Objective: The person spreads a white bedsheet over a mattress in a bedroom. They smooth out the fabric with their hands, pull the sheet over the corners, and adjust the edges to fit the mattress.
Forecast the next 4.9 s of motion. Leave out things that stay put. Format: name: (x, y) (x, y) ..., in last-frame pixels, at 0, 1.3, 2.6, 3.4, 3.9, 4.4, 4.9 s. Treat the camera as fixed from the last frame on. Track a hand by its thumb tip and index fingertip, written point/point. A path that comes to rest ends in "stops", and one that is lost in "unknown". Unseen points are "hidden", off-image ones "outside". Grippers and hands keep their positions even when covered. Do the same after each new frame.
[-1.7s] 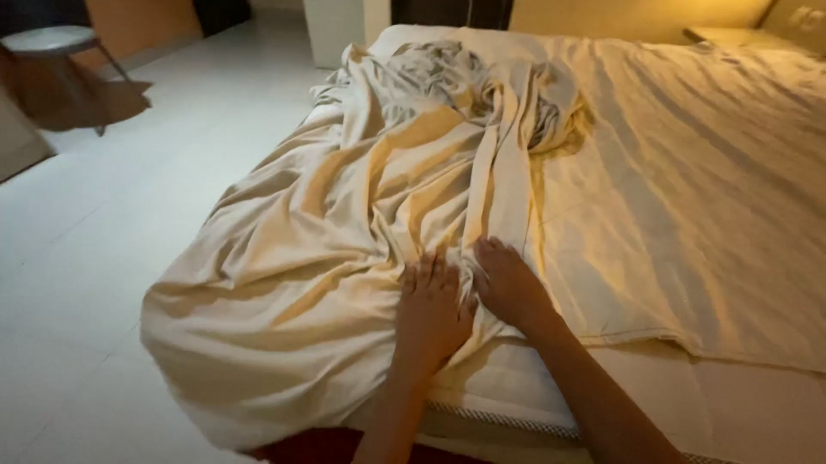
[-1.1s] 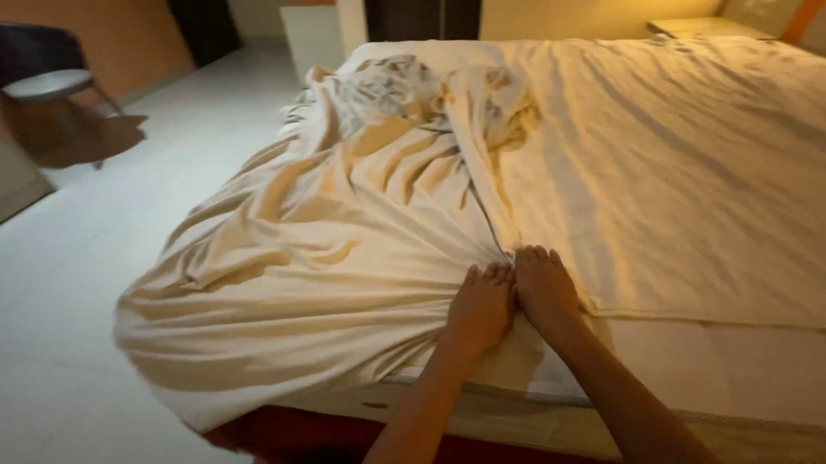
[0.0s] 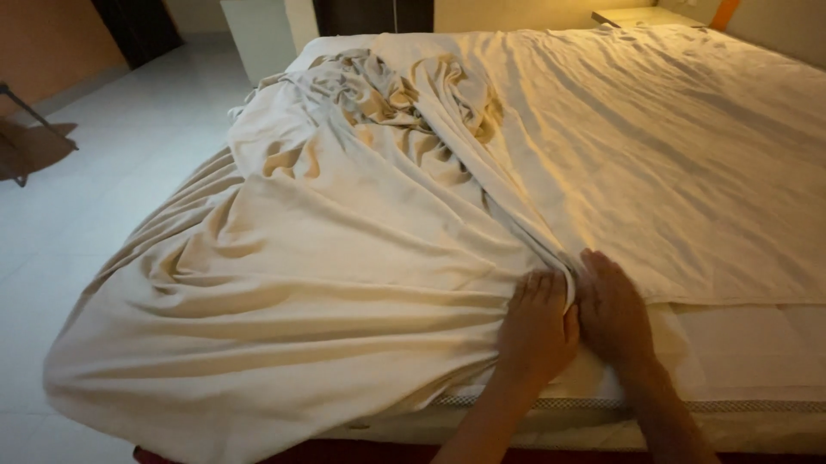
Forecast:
white bedsheet: (336, 232) (343, 223) (333, 196) (328, 192) (330, 193) (320, 189) (321, 190)
left hand: (576, 308)/(559, 274) (425, 285)/(417, 264) (363, 236)/(350, 216) (328, 232)/(318, 214) stops
right hand: (585, 282)/(587, 256) (431, 292)/(442, 257) (390, 234)/(399, 214) (372, 230)/(380, 214) stops

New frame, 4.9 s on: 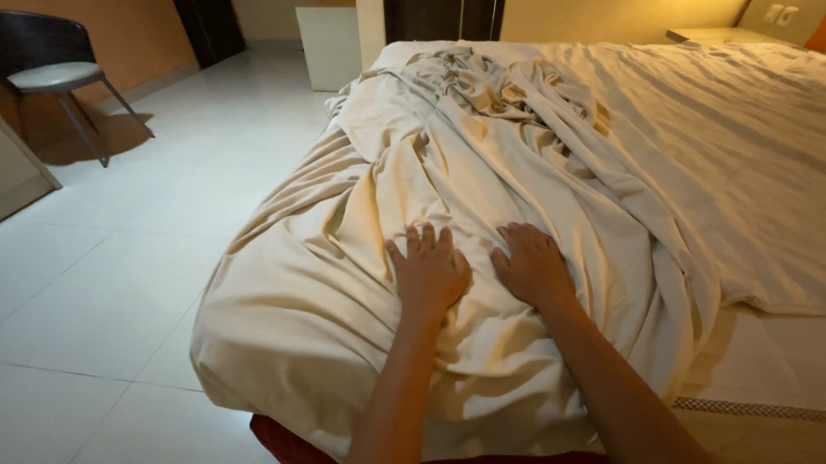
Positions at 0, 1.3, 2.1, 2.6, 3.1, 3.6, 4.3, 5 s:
white bedsheet: (445, 204) (456, 202) (462, 199) (460, 199) (470, 168) stops
left hand: (456, 254)/(442, 230) (458, 255)/(446, 234) (461, 254)/(450, 234) (457, 248)/(445, 228) (458, 241)/(438, 214) (391, 71)/(366, 51) outside outside
right hand: (497, 252)/(504, 228) (502, 255)/(510, 233) (505, 253)/(512, 235) (505, 248)/(511, 226) (494, 238)/(492, 216) (437, 65)/(437, 50) outside outside

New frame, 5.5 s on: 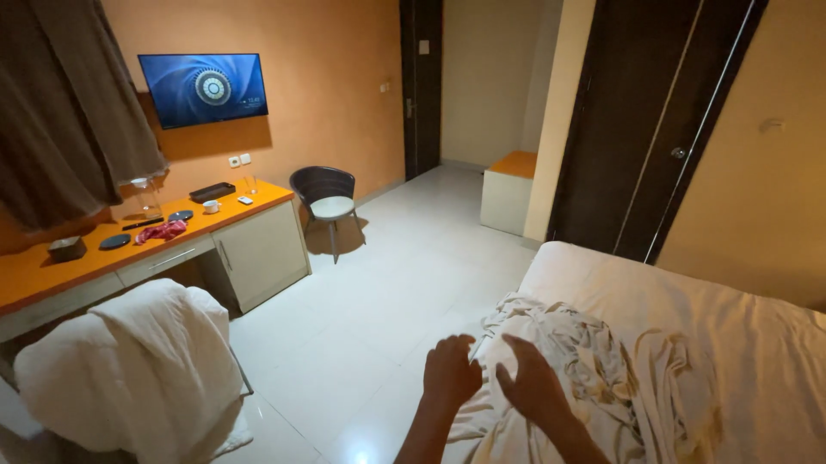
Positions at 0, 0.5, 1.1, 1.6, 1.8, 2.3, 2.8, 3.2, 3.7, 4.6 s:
left hand: (475, 364)/(472, 342) (444, 311)/(440, 294) (456, 311)/(451, 296) (449, 286)/(450, 274) (436, 273)/(439, 261) (438, 264)/(445, 253) (445, 263)/(451, 252) (446, 256)/(453, 249) (450, 239)/(459, 233) (454, 220)/(464, 213)
right hand: (499, 366)/(507, 336) (526, 316)/(538, 298) (506, 319)/(513, 299) (490, 297)/(498, 282) (471, 289)/(481, 275) (475, 285)/(487, 271) (485, 287)/(501, 276) (482, 280)/(501, 268) (469, 263)/(487, 251) (470, 230)/(487, 221)

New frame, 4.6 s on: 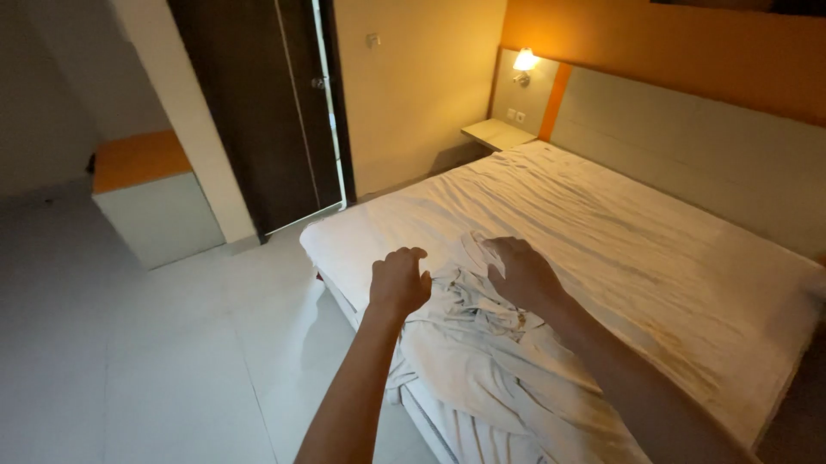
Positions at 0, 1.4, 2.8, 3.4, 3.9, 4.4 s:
left hand: (427, 275)/(422, 256) (416, 203)/(419, 187) (434, 181)/(442, 169) (438, 165)/(447, 159) (436, 169)/(447, 162) (437, 175)/(449, 164)
right hand: (490, 269)/(489, 242) (465, 210)/(474, 192) (455, 190)/(468, 176) (443, 182)/(458, 173) (436, 183)/(449, 174) (439, 187)/(454, 180)

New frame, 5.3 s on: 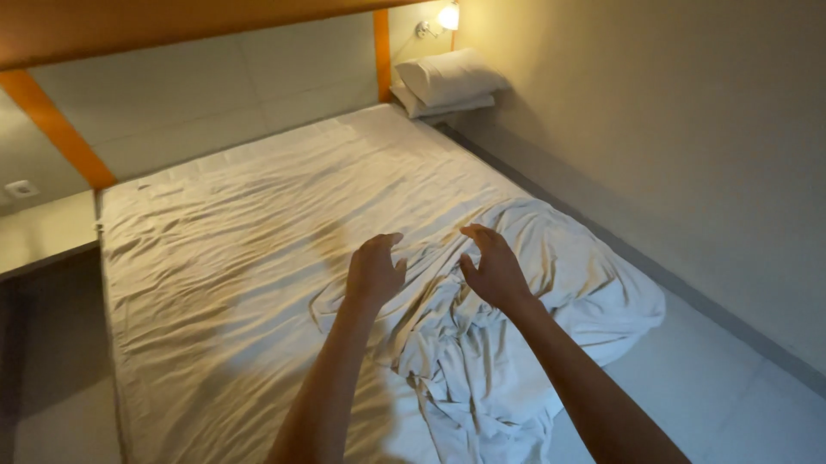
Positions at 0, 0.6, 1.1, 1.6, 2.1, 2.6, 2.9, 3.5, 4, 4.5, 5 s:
white bedsheet: (484, 322) (484, 322) (484, 322) (484, 322) (484, 322) (484, 322) (484, 322) (512, 355) (497, 377) (494, 372) (497, 370)
left hand: (404, 260)/(398, 237) (432, 275)/(431, 249) (465, 301)/(465, 272) (489, 317)/(489, 289) (506, 317)/(506, 287) (490, 342)/(488, 316) (483, 365)/(481, 340) (482, 435)/(483, 417) (479, 448)/(480, 430) (487, 438)/(485, 419) (486, 443)/(485, 421)
right hand: (462, 256)/(464, 228) (526, 266)/(529, 239) (572, 302)/(576, 277) (577, 343)/(585, 314) (547, 333)/(553, 305) (514, 350)/(517, 323) (505, 365)/(506, 341) (498, 447)/(497, 430) (496, 458)/(498, 440) (496, 458)/(506, 435) (497, 461)/(506, 440)

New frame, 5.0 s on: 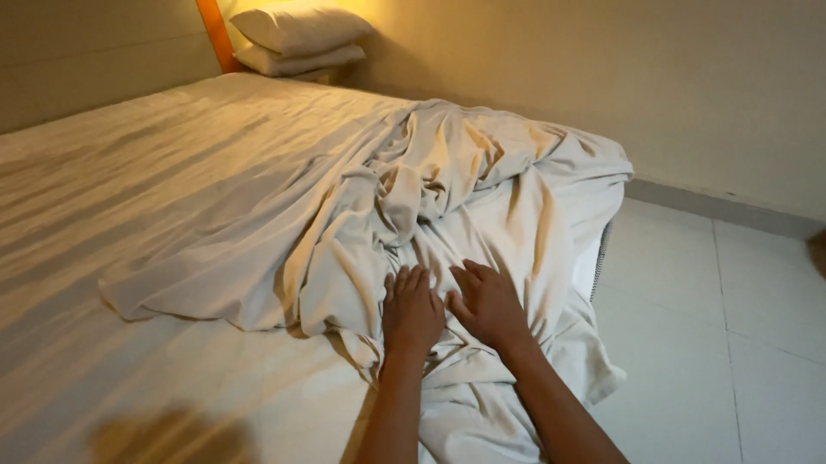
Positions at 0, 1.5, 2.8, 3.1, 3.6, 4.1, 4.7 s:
white bedsheet: (426, 232) (433, 228) (426, 235) (429, 250) (426, 258) (421, 238) (423, 245)
left hand: (433, 291)/(424, 270) (438, 302)/(425, 274) (446, 316)/(443, 288) (449, 330)/(446, 310) (458, 337)/(446, 308) (429, 321)/(419, 291) (431, 337)/(424, 306)
right hand: (452, 296)/(456, 268) (453, 309)/(461, 278) (463, 313)/(469, 284) (468, 333)/(472, 305) (480, 334)/(480, 306) (451, 343)/(453, 309) (451, 341)/(453, 317)

